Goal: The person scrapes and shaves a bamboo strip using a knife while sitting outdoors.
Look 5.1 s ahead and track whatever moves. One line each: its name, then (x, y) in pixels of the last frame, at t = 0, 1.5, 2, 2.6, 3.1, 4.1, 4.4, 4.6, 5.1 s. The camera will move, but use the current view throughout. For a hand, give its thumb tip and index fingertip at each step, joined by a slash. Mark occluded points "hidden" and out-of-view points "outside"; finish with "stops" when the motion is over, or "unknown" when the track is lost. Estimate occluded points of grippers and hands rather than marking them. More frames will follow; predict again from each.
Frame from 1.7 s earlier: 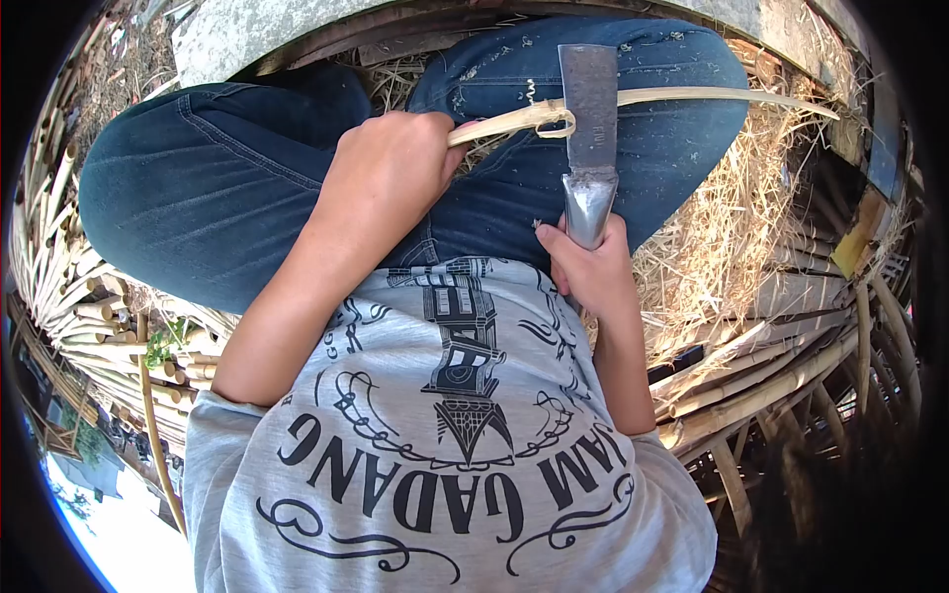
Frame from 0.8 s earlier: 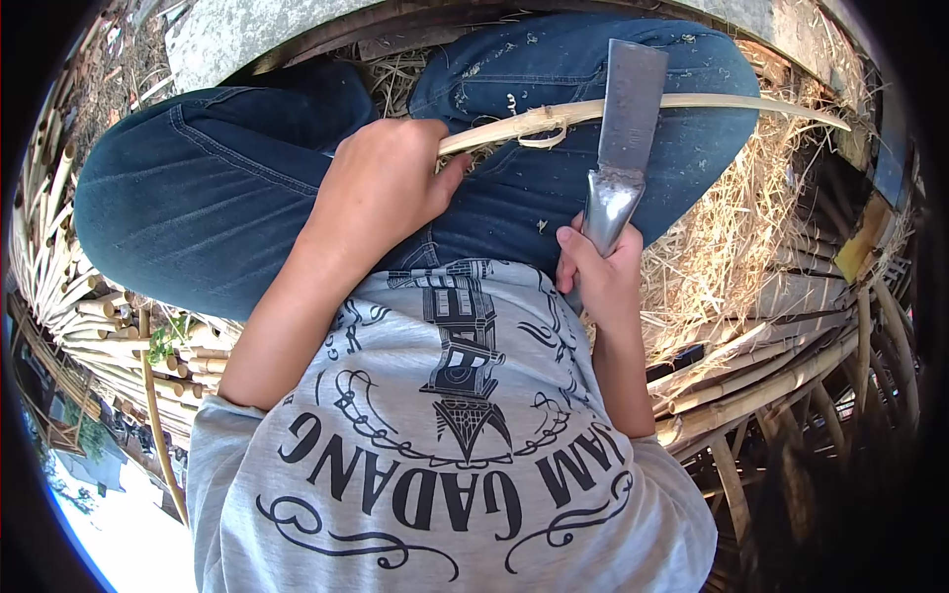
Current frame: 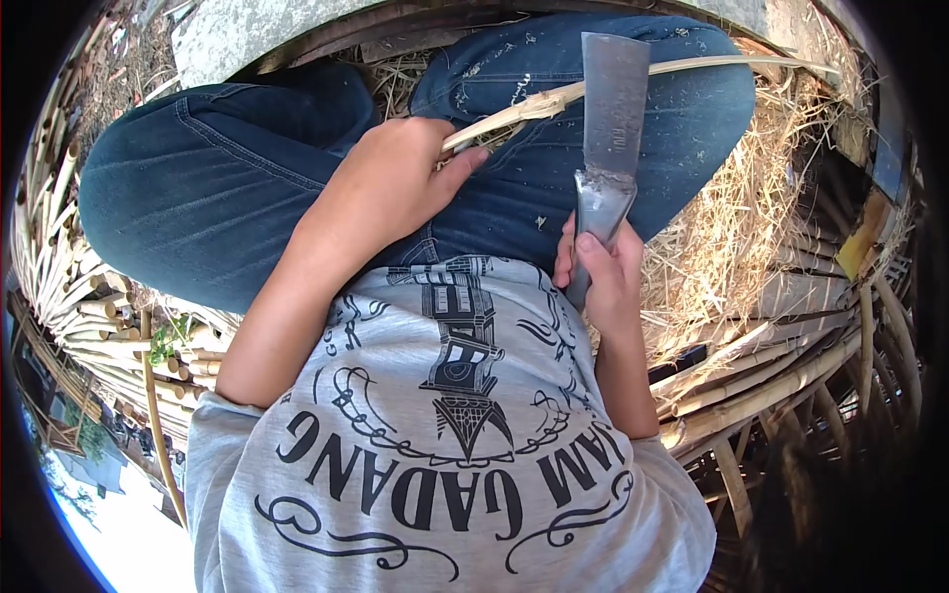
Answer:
broad-bladed metal knife: (608, 163) (623, 180) (620, 190) (623, 182) (768, 232) (629, 189) (819, 250) (683, 204) (820, 260)
long pale bamboo strip: (611, 79) (650, 140) (640, 156) (639, 165) (634, 168) (635, 175) (619, 179) (653, 175) (650, 180)
left hand: (477, 153)/(444, 160) (527, 218)/(492, 229) (524, 227)/(494, 236) (516, 237)/(481, 250) (497, 237)/(469, 237) (510, 237)/(476, 240) (471, 250)/(443, 257) (517, 232)/(487, 235) (506, 234)/(476, 237)
right hand: (559, 236)/(562, 238) (632, 237)/(646, 240) (644, 224)/(655, 227) (648, 228)/(658, 232) (740, 272)/(739, 282) (650, 224)/(658, 230) (788, 275)/(788, 284) (681, 252)/(685, 261) (773, 285)/(767, 305)

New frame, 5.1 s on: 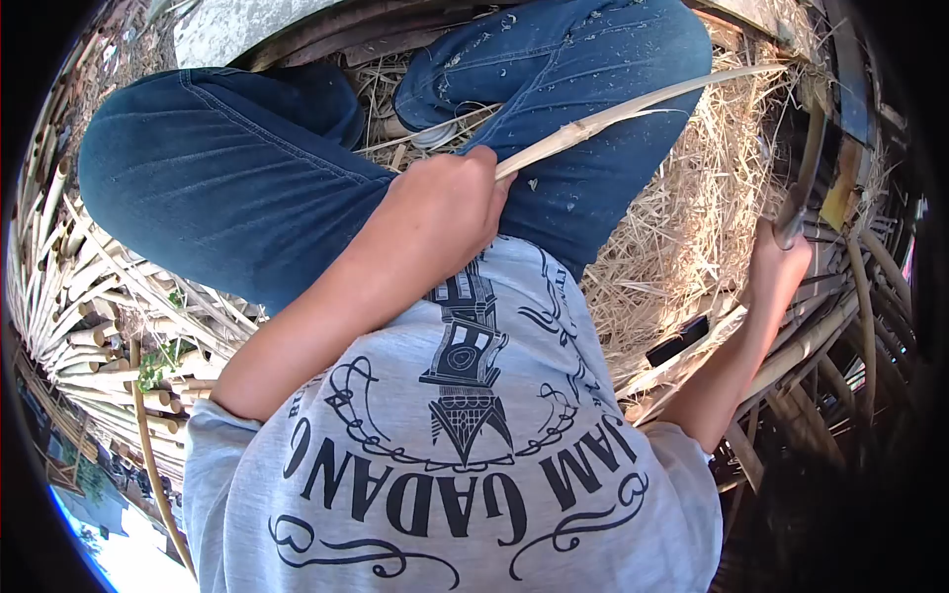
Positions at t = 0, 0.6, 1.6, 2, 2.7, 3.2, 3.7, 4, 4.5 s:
broad-bladed metal knife: (802, 185) (788, 181) (658, 133) (581, 157) (624, 134) (594, 140) (593, 140) (627, 136) (593, 143)
long pale bamboo strip: (626, 110) (599, 99) (602, 93) (599, 95) (598, 90) (604, 92) (608, 70) stops
left hand: (498, 176)/(469, 186) (471, 171)/(446, 186) (476, 168)/(451, 158) (471, 160)/(449, 158) (463, 155)/(449, 144) (464, 154)/(453, 143) (460, 142)/(453, 128) (464, 139)/(460, 126) (454, 139)/(450, 126)
right hand: (763, 219)/(761, 241) (766, 215)/(769, 229) (662, 157)/(621, 166) (579, 193)/(564, 207) (638, 155)/(591, 195) (601, 159)/(577, 196) (589, 170)/(567, 199) (607, 166)/(578, 194) (610, 159)/(582, 189)

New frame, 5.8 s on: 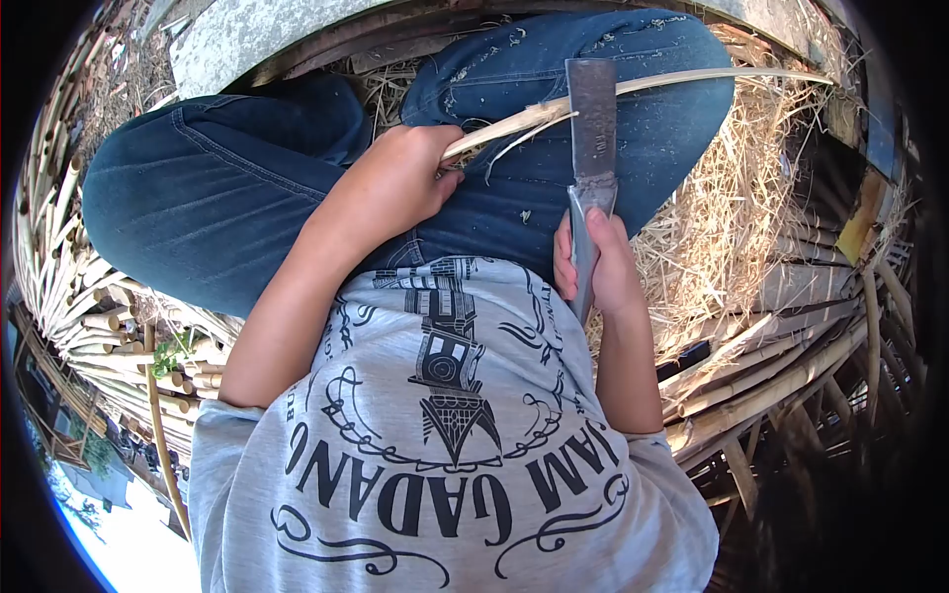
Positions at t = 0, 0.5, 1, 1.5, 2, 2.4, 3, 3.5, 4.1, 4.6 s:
broad-bladed metal knife: (595, 178) (592, 174) (578, 179) (588, 178) (615, 177) (594, 180) (573, 181) (593, 181) (621, 181) (634, 168)
long pale bamboo strip: (617, 89) (610, 87) (604, 91) (601, 86) (606, 105) (601, 99) (595, 100) (595, 96) (603, 116) (601, 136)
left hand: (459, 176)/(454, 157) (450, 181)/(447, 159) (447, 175)/(447, 156) (437, 173)/(434, 154) (445, 180)/(441, 165) (443, 179)/(434, 165) (438, 179)/(432, 165) (436, 176)/(427, 165) (444, 197)/(429, 181) (450, 245)/(434, 209)
right hand: (589, 205)/(566, 252) (576, 206)/(556, 248) (575, 205)/(558, 244) (568, 209)/(552, 246) (599, 206)/(571, 236) (571, 210)/(554, 241) (568, 212)/(550, 245) (565, 214)/(552, 243) (609, 212)/(571, 232) (642, 218)/(661, 203)

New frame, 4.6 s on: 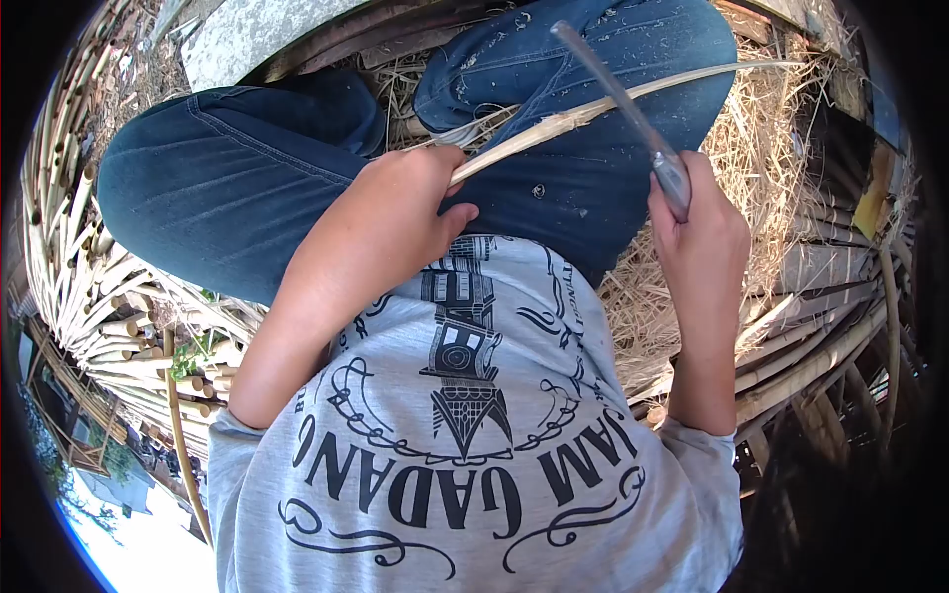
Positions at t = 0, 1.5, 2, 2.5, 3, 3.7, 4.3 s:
broad-bladed metal knife: (647, 133) (781, 122) (717, 129) (667, 118) (613, 126) (640, 125) (721, 98)
long pale bamboo strip: (611, 101) (600, 110) (587, 90) (584, 82) (598, 84) (612, 65) (760, 48)
left hand: (468, 216)/(451, 181) (469, 221)/(452, 200) (468, 222)/(461, 186) (472, 246)/(447, 220) (488, 245)/(479, 210) (492, 246)/(471, 212) (579, 223)/(537, 189)
right hand: (659, 183)/(677, 167) (763, 184)/(774, 169) (707, 185)/(723, 173) (686, 176)/(702, 165) (661, 160)/(674, 140) (673, 170)/(699, 149) (758, 149)/(774, 157)

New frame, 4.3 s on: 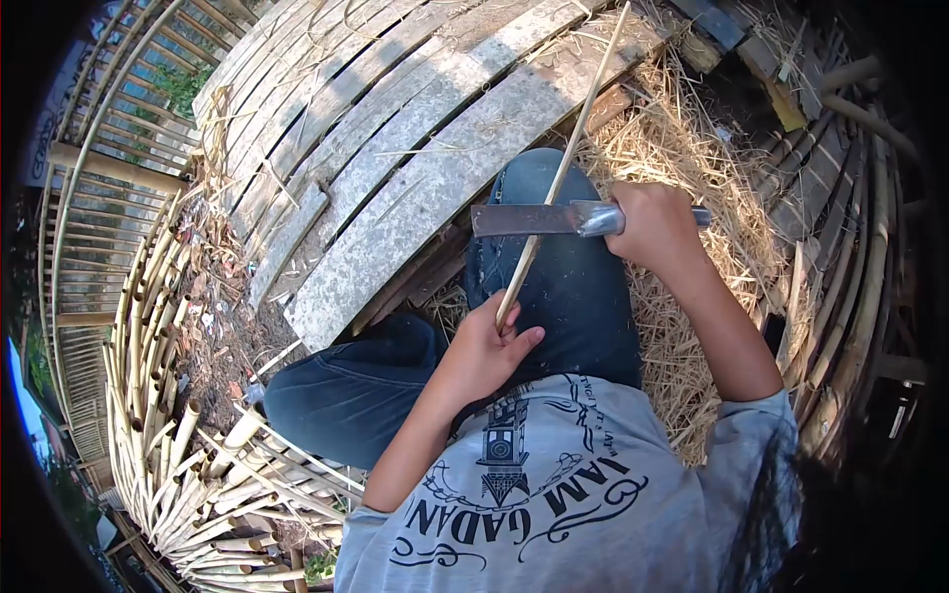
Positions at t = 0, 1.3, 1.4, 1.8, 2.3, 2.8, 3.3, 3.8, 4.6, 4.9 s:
broad-bladed metal knife: (571, 218) outside (406, 21) (350, 141) (369, 107) (316, 92) (366, 94) (337, 126) (428, 29) (577, 77)
long pale bamboo strip: (559, 178) (306, 84) (280, 98) (315, 91) (317, 57) (313, 43) (315, 46) (314, 52) (371, 80) (497, 120)
left hand: (541, 333)/(510, 329) (332, 286)/(304, 287) (330, 271)/(301, 274) (343, 266)/(320, 253) (342, 274)/(310, 265) (304, 234)/(311, 271) (288, 233)/(298, 252) (299, 231)/(310, 260) (298, 244)/(292, 251) (378, 264)/(364, 257)
right hand: (610, 219)/(622, 212) (485, 6)/(500, 12) (434, 38)/(448, 35) (373, 119)/(374, 101) (393, 82)/(403, 67) (355, 78)/(361, 68) (402, 85)/(405, 75) (368, 108)/(380, 100) (448, 53)/(467, 51) (568, 133)/(586, 124)

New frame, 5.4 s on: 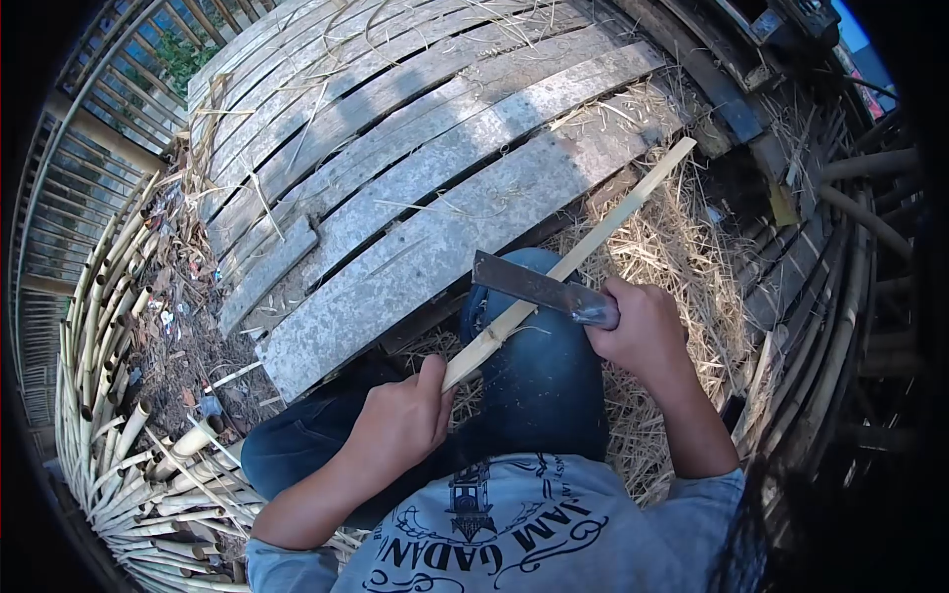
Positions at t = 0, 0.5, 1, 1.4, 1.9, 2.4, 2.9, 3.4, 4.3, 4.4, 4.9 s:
broad-bladed metal knife: (569, 298) (583, 275) (637, 218) (605, 292) (685, 222) (696, 199) (702, 195) (710, 231) (640, 220) (658, 168) (688, 149)
long pale bamboo strip: (566, 265) (564, 272) (554, 291) (557, 290) (557, 284) (564, 281) (576, 273) (578, 275) (572, 275) (572, 274) (599, 307)
left hand: (451, 393)/(436, 381) (460, 405)/(440, 397) (457, 410)/(438, 396) (464, 412)/(445, 398) (456, 411)/(436, 403) (456, 411)/(438, 400) (459, 397)/(440, 388) (468, 397)/(450, 399) (463, 433)/(441, 473) (464, 437)/(444, 476) (458, 450)/(439, 483)
right hand: (593, 312)/(608, 309) (604, 292)/(617, 293) (644, 252)/(655, 260) (611, 310)/(620, 301) (694, 252)/(702, 256) (698, 228)/(706, 236) (687, 220)/(694, 234) (693, 256)/(702, 273) (654, 217)/(662, 219) (658, 200)/(665, 204) (665, 177)/(671, 191)

